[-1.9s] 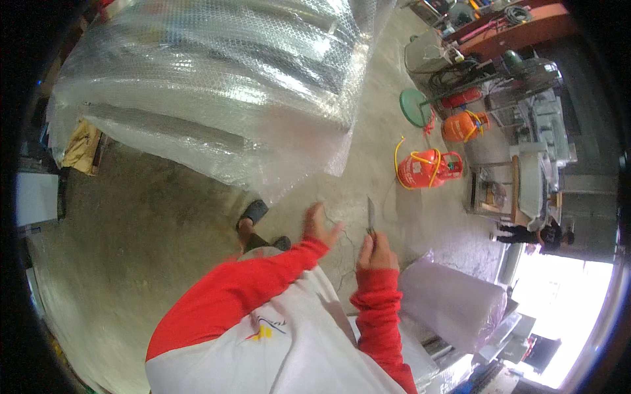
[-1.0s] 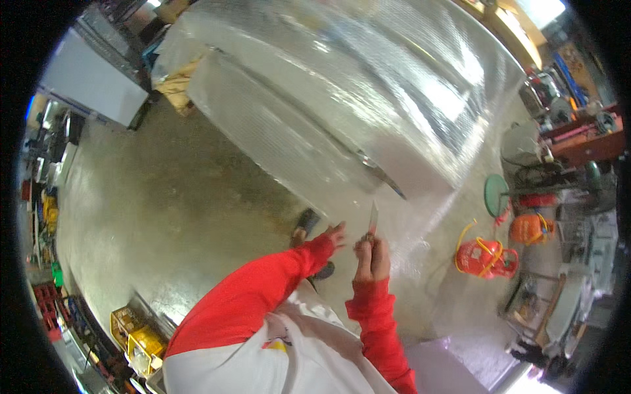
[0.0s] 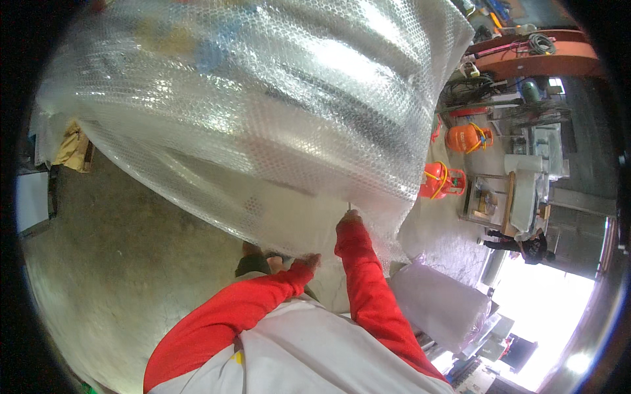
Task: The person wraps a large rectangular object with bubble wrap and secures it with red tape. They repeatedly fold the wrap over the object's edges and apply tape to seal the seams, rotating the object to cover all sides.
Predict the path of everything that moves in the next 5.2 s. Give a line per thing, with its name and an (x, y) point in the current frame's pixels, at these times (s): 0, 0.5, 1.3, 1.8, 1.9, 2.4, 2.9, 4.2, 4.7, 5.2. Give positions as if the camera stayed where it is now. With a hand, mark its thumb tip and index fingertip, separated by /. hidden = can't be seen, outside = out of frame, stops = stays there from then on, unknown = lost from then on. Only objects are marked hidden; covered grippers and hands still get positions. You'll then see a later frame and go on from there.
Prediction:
small metal knife: (350, 208) (336, 217) (307, 314) (276, 292) hidden hidden hidden hidden hidden (88, 110)
large clear bubble wrap sheet: (256, 113) (251, 110) (213, 35) stops
left hand: (321, 256)/(317, 265) (314, 247)/(311, 252) (297, 314)/(305, 301) (222, 287)/(239, 281) (173, 277)/(192, 273) (92, 258)/(106, 254) (40, 203)/(49, 198) unknown
right hand: (339, 214)/(344, 210) (324, 231)/(327, 229) (302, 317)/(306, 313) (269, 291)/(273, 288) (251, 298)/(256, 295) (178, 273)/(184, 267) (112, 214)/(118, 210) (85, 199)/(95, 196) (84, 179)/(95, 177) (88, 109)/(98, 107)

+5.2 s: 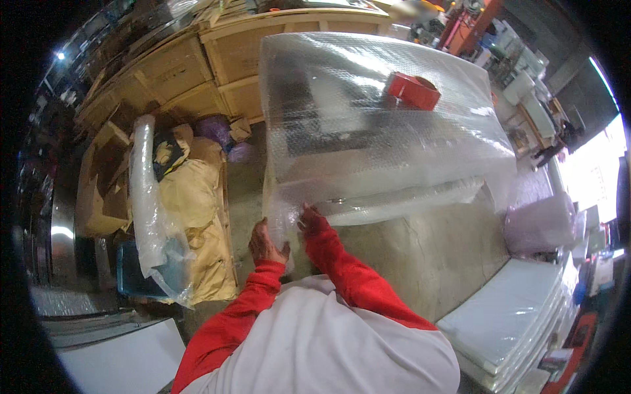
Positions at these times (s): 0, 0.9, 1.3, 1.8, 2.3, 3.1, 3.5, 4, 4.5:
left hand: (286, 243)/(262, 220) (318, 231)/(316, 221) (312, 226)/(313, 217) (286, 213)/(284, 212) (287, 211)/(286, 208) (317, 255)/(317, 254) (305, 202)/(307, 213) (288, 203)/(283, 208) (277, 196)/(276, 205)
right hand: (310, 209)/(310, 208) (316, 232)/(319, 221) (319, 248)/(326, 235) (318, 218)/(318, 215) (312, 209)/(312, 213) (314, 206)/(314, 208) (330, 238)/(328, 236) (312, 229)/(314, 229) (307, 213)/(307, 214)

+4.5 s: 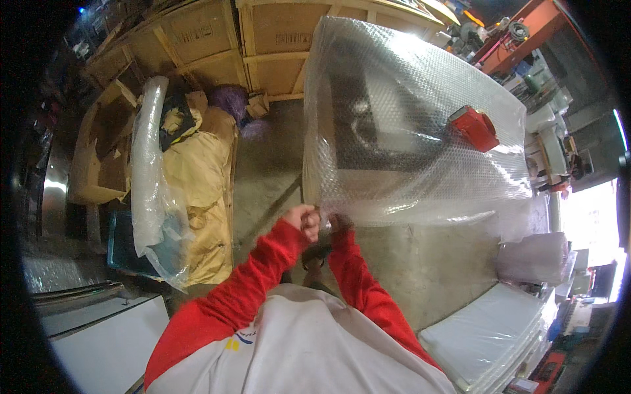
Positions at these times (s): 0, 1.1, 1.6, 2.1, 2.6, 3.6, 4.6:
large clear bubble wrap sheet: (409, 133) (419, 136) (416, 126) (403, 129) (403, 138) (388, 142) (418, 144)
red tape dispenser with tape roll: (474, 129) (474, 129) (470, 123) (381, 249) (324, 232) (305, 232) (321, 262)
left hand: (309, 203)/(308, 214) (320, 218)/(311, 212) (312, 219)/(299, 211) (304, 221)/(306, 205) (308, 213)/(310, 204) (300, 204)/(310, 208) (312, 203)/(316, 192)
right hand: (330, 218)/(329, 218) (324, 237)/(325, 232) (476, 135)/(481, 117) (382, 253)/(405, 246) (305, 244)/(330, 233) (297, 229)/(308, 220) (303, 273)/(327, 263)

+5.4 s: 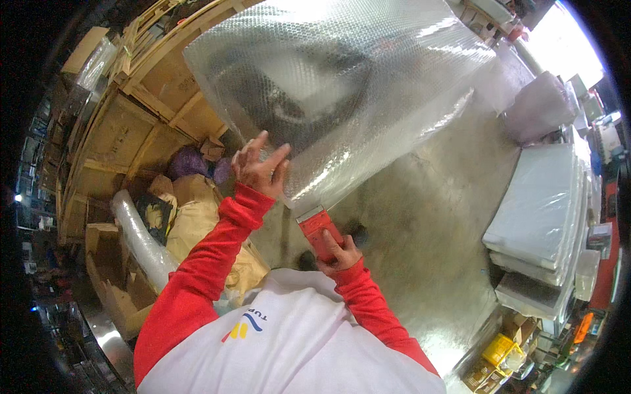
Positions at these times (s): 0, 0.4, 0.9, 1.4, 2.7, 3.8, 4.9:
large clear bubble wrap sheet: (335, 89) (335, 89) (327, 108) (340, 84) (340, 84) (340, 84) (349, 84)
red tape dispenser with tape roll: (321, 233) (328, 239) (319, 233) (358, 232) (509, 147) outside (375, 5)
left hand: (284, 165)/(282, 149) (260, 175)/(251, 167) (292, 212)/(306, 211) (277, 211)/(286, 215) (476, 126)/(472, 129) (458, 110)/(449, 111) (469, 111)/(461, 110)
right hand: (320, 261)/(325, 232) (330, 257)/(330, 237) (314, 236)/(315, 222) (352, 242)/(356, 228) (502, 142)/(508, 145) (412, 4)/outside (489, 46)/(486, 33)

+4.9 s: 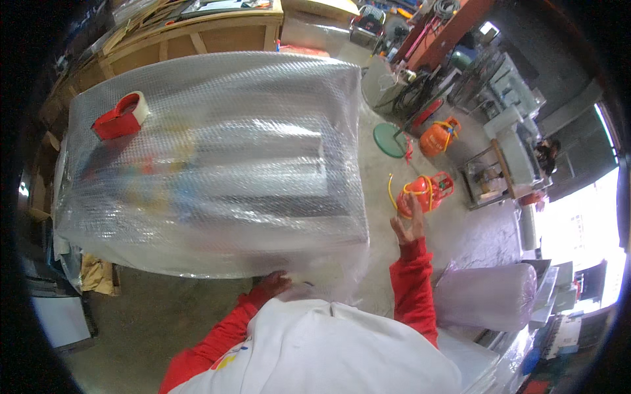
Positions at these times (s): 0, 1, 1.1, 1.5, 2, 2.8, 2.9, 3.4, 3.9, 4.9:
large clear bubble wrap sheet: (217, 167) (204, 166) (203, 167) (204, 166) (207, 167) (206, 168) (207, 167) (205, 162) (208, 167) (210, 160)
left hand: (287, 284)/(287, 274) (304, 261)/(301, 256) (304, 259)/(301, 255) (310, 251)/(309, 250) (318, 269)/(317, 270) (325, 271)/(326, 271) (327, 273)/(330, 275) (326, 244)/(328, 246) (330, 247)/(332, 249) (320, 267)/(319, 270)
right hand: (388, 219)/(409, 194) (374, 254)/(370, 248) (373, 254)/(369, 248) (374, 251)/(372, 245) (347, 274)/(335, 271) (335, 262)/(331, 264) (321, 272)/(315, 271) (359, 259)/(359, 254) (343, 254)/(345, 253) (359, 265)/(368, 255)

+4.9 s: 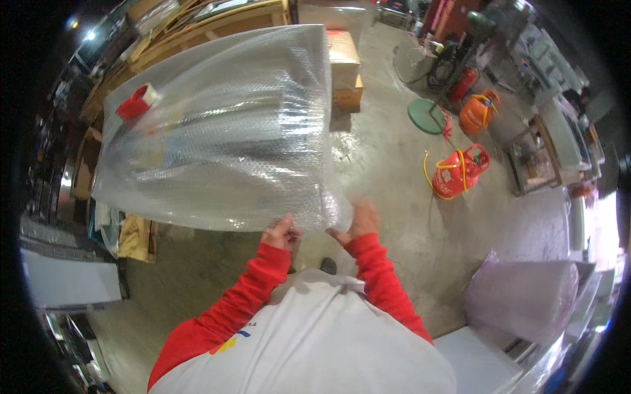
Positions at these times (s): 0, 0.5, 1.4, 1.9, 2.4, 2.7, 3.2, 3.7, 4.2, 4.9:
large clear bubble wrap sheet: (222, 133) (243, 130) (242, 136) (243, 138) (237, 135) (244, 134) (238, 137) (234, 131) (219, 134) (220, 134)
left hand: (285, 217)/(287, 221) (273, 215)/(275, 215) (268, 217)/(276, 215) (272, 216)/(286, 217) (278, 216)/(296, 206) (276, 218)/(288, 208) (265, 220)/(281, 220) (265, 217)/(280, 217) (297, 225)/(304, 230) (309, 224)/(308, 216)
right hand: (337, 223)/(348, 213) (285, 272)/(289, 266) (323, 208)/(317, 212) (309, 212)/(301, 216) (295, 212)/(295, 216) (305, 234)/(322, 230) (292, 255)/(292, 250) (311, 213)/(305, 216) (330, 200)/(325, 202) (321, 208)/(335, 175)

